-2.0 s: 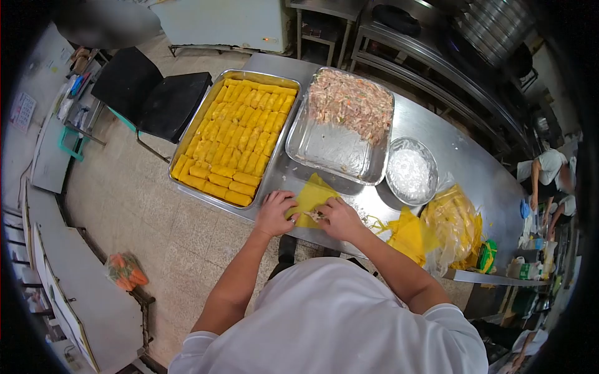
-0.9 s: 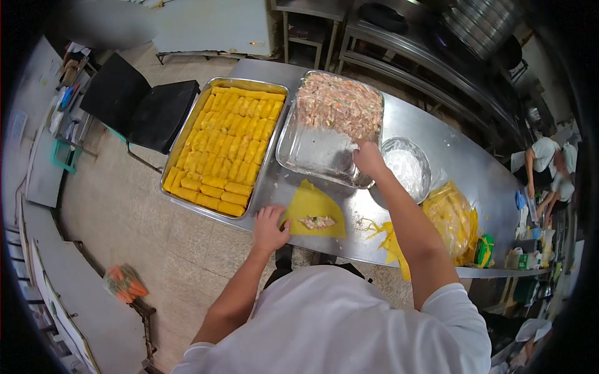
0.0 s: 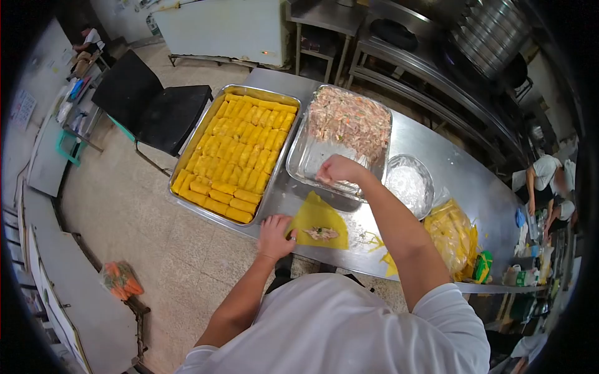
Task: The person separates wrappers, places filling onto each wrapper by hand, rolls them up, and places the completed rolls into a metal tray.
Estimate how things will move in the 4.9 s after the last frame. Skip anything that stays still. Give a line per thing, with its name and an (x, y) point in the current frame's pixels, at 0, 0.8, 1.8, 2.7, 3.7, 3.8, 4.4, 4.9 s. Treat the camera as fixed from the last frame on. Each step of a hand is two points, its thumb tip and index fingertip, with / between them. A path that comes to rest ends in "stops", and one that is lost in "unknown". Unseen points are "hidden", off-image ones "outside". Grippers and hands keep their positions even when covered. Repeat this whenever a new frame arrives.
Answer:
yellow spring roll wrapper: (318, 223) (318, 223) (317, 224) (322, 222) (320, 229) (320, 233) (324, 237) (324, 231)
left hand: (294, 231)/(290, 219) (293, 232)/(291, 219) (291, 231)/(287, 221) (318, 240)/(315, 231) (313, 260)/(320, 230) (309, 262)/(320, 237) (318, 254)/(321, 248) (320, 244)/(317, 239)
right hand: (323, 175)/(321, 180) (323, 231)/(319, 228) (348, 229)/(348, 229) (336, 240)/(337, 240) (331, 255)/(329, 235) (337, 259)/(332, 240) (331, 258)/(328, 248) (326, 254)/(326, 246)

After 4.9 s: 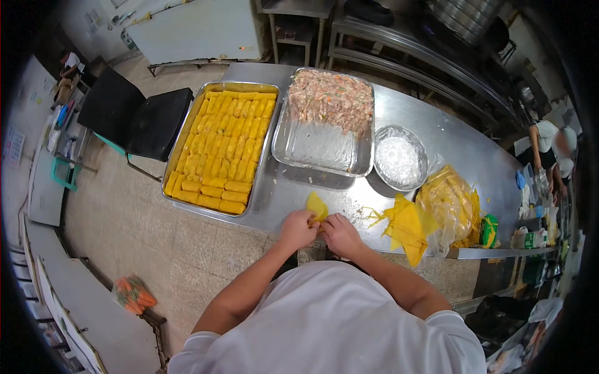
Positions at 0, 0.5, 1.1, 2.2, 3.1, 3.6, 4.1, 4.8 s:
left hand: (317, 225)/(314, 221) (312, 230)/(313, 221) (312, 226)/(311, 218) (313, 224)/(314, 211) (312, 224)/(313, 211) (313, 224)/(313, 211) (311, 223)/(311, 209) (309, 204)/(309, 194)
right hand: (325, 234)/(324, 226) (323, 231)/(322, 224) (321, 228)/(319, 219) (396, 178)/(392, 164) (325, 209)/(311, 199) (339, 211)/(326, 204) (320, 223)/(318, 211) (318, 210)/(316, 196)

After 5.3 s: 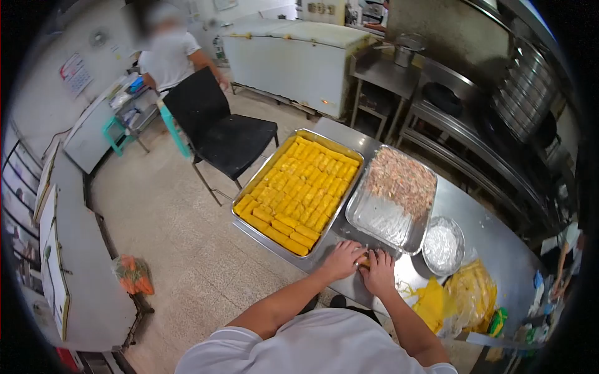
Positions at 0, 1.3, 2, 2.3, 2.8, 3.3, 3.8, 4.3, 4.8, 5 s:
yellow spring roll wrapper: (363, 260) (322, 228) (261, 203) (263, 203) hidden hidden hidden hidden hidden hidden
stack of yellow wrappers: (430, 302) (430, 302) (430, 302) (430, 302) (430, 302) (430, 302) (445, 306) (447, 305) (447, 307) (456, 312)
left hand: (360, 260)/(364, 249) (308, 245)/(304, 236) (242, 224)/(241, 218) (243, 221)/(241, 215) (276, 223)/(276, 214) (390, 282)/(391, 278) (437, 318)/(435, 313) (428, 321)/(429, 316) (429, 289)/(423, 287) (425, 288)/(420, 290)
right hand: (362, 270)/(372, 251) (322, 234)/(319, 226) (263, 204)/(262, 199) (266, 204)/(264, 197) (300, 223)/(301, 216) (394, 297)/(394, 290) (434, 333)/(436, 328) (446, 322)/(450, 315) (439, 313)/(443, 308) (432, 308)/(437, 304)

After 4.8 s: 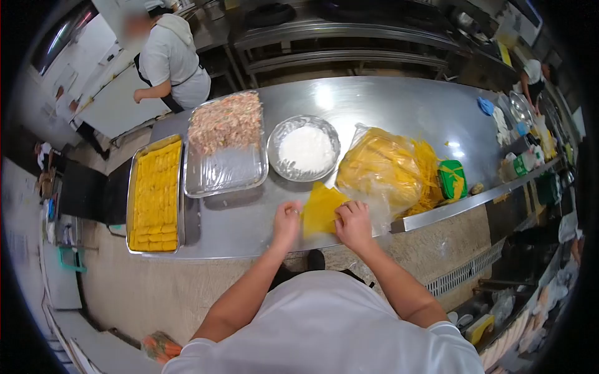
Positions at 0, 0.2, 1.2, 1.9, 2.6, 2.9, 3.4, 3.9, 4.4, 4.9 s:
yellow spring roll wrapper: (323, 209) (307, 209) (215, 224) stops
stack of yellow wrappers: (333, 213) (344, 215) (309, 219) stops
portion of meat filling: hidden hidden hidden hidden (206, 178) (212, 201) (226, 235) (228, 237) (234, 235) (236, 235)
left hand: (303, 204)/(300, 204) (299, 206)/(300, 209) (206, 234)/(202, 225) (217, 236)/(210, 227) (214, 236)/(210, 228) (215, 238)/(211, 229) stops
right hand: (338, 221)/(338, 213) (319, 223)/(318, 216) (268, 213)/(263, 205) (196, 153)/(192, 143) (199, 175)/(199, 175) (204, 204)/(205, 199) (224, 238)/(221, 235) (229, 239)/(224, 237) (238, 235)/(236, 232) (234, 185)/(231, 179)

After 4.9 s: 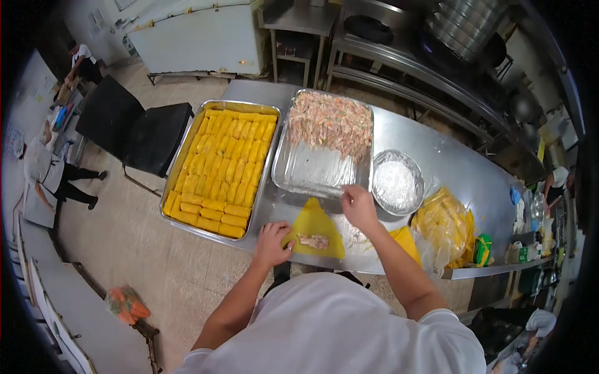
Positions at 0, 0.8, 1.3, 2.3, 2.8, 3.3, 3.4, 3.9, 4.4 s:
left hand: (292, 242)/(290, 231) (291, 243)/(289, 232) (290, 243)/(289, 232) (294, 245)/(287, 230) (292, 245)/(287, 231) (292, 246)/(287, 231) (292, 245)/(287, 231) (293, 246)/(285, 236) (292, 247)/(286, 244)
right hand: (346, 197)/(343, 190) (334, 183)/(329, 176) (307, 238)/(308, 237) (324, 243)/(324, 239) (324, 236)/(324, 235) (323, 220)/(320, 216) (331, 202)/(327, 200) (342, 214)/(343, 211) (334, 245)/(338, 245)

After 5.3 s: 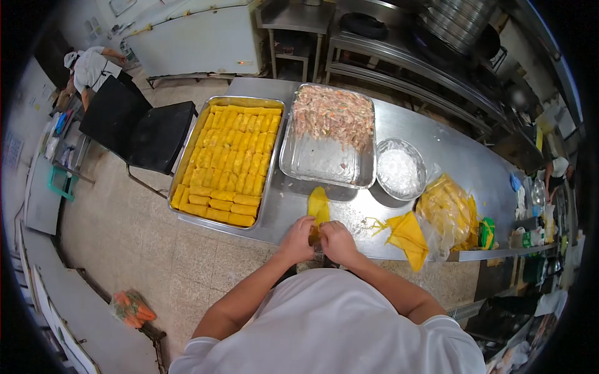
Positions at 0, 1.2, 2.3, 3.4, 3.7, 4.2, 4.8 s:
left hand: (312, 244)/(315, 225) (315, 237)/(316, 230) (316, 227)/(317, 218) stops
right hand: (324, 238)/(322, 231) (324, 244)/(324, 237) (326, 231)/(326, 222) (395, 189)/(386, 181) (350, 213)/(336, 201) (340, 216)/(326, 204) (357, 212)/(354, 186)

